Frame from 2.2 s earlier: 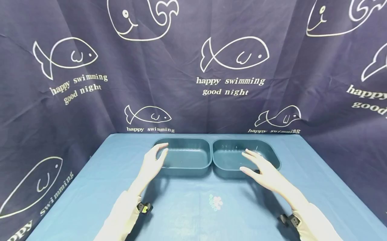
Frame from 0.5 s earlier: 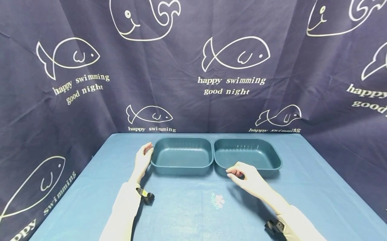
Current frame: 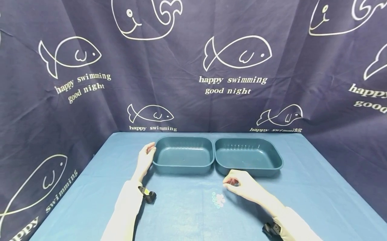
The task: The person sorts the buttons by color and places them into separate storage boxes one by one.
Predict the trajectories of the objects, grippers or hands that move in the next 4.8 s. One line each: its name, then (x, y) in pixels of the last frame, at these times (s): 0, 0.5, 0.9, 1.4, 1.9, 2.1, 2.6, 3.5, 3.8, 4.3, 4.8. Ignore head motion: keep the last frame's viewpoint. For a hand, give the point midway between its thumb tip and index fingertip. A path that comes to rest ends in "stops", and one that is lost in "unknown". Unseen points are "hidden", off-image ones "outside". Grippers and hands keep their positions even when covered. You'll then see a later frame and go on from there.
small pink button: hidden hidden hidden (222, 196) (221, 196) (221, 195) (221, 189) (220, 180) (218, 178) (214, 173) (210, 166)
right hand: (228, 186) (226, 193) (226, 196) (226, 197) (225, 195) (225, 194) (226, 189) (224, 180) (223, 178) (218, 174) (214, 167)

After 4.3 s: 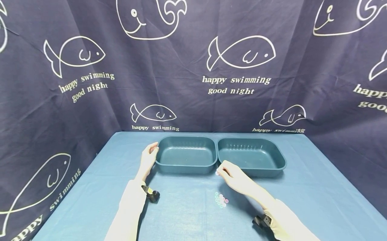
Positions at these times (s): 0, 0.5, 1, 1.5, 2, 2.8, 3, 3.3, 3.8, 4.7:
small pink button: (217, 173) (213, 166) (210, 160) (206, 155) (200, 153) (196, 149) (195, 149) (193, 148) (192, 150) (189, 159)
right hand: (222, 174) (217, 167) (214, 160) (210, 155) (204, 153) (201, 149) (200, 149) (198, 149) (197, 151) (196, 152)

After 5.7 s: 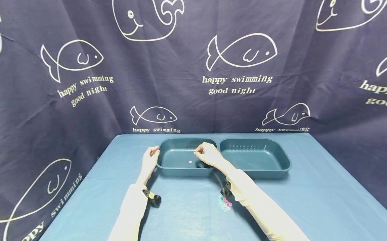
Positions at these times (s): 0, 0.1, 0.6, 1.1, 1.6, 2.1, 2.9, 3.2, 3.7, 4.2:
right hand: (198, 154) (199, 154) (203, 157) (208, 161) (213, 167) (219, 175) (228, 185) (229, 188) (232, 194) (233, 197)

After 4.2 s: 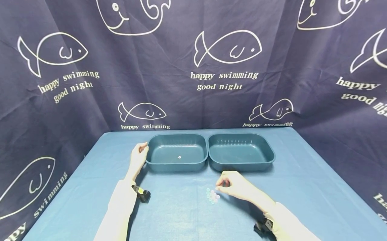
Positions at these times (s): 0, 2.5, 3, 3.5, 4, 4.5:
small pink button: hidden (216, 193) (214, 184) (211, 173) (206, 165) (199, 158)
right hand: (220, 189) (221, 193) (219, 185) (216, 175) (211, 166) (204, 159)

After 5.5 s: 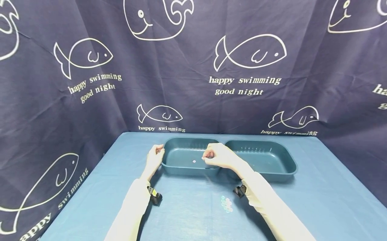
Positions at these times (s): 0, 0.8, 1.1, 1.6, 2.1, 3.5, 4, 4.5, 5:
right hand: (207, 160) (204, 159) (204, 159) (202, 159) (202, 159) (205, 159) (212, 163) (219, 167) (224, 172)

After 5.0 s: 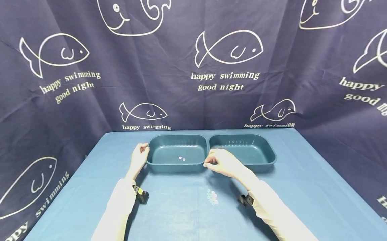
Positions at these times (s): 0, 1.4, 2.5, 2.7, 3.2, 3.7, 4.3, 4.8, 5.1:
small pink button: hidden hidden (215, 195) (215, 195) (215, 195) (214, 196) (213, 194) (210, 185) (207, 178)
right hand: (208, 167) (215, 187) (220, 196) (220, 197) (220, 198) (220, 197) (219, 195) (216, 186) (213, 180)

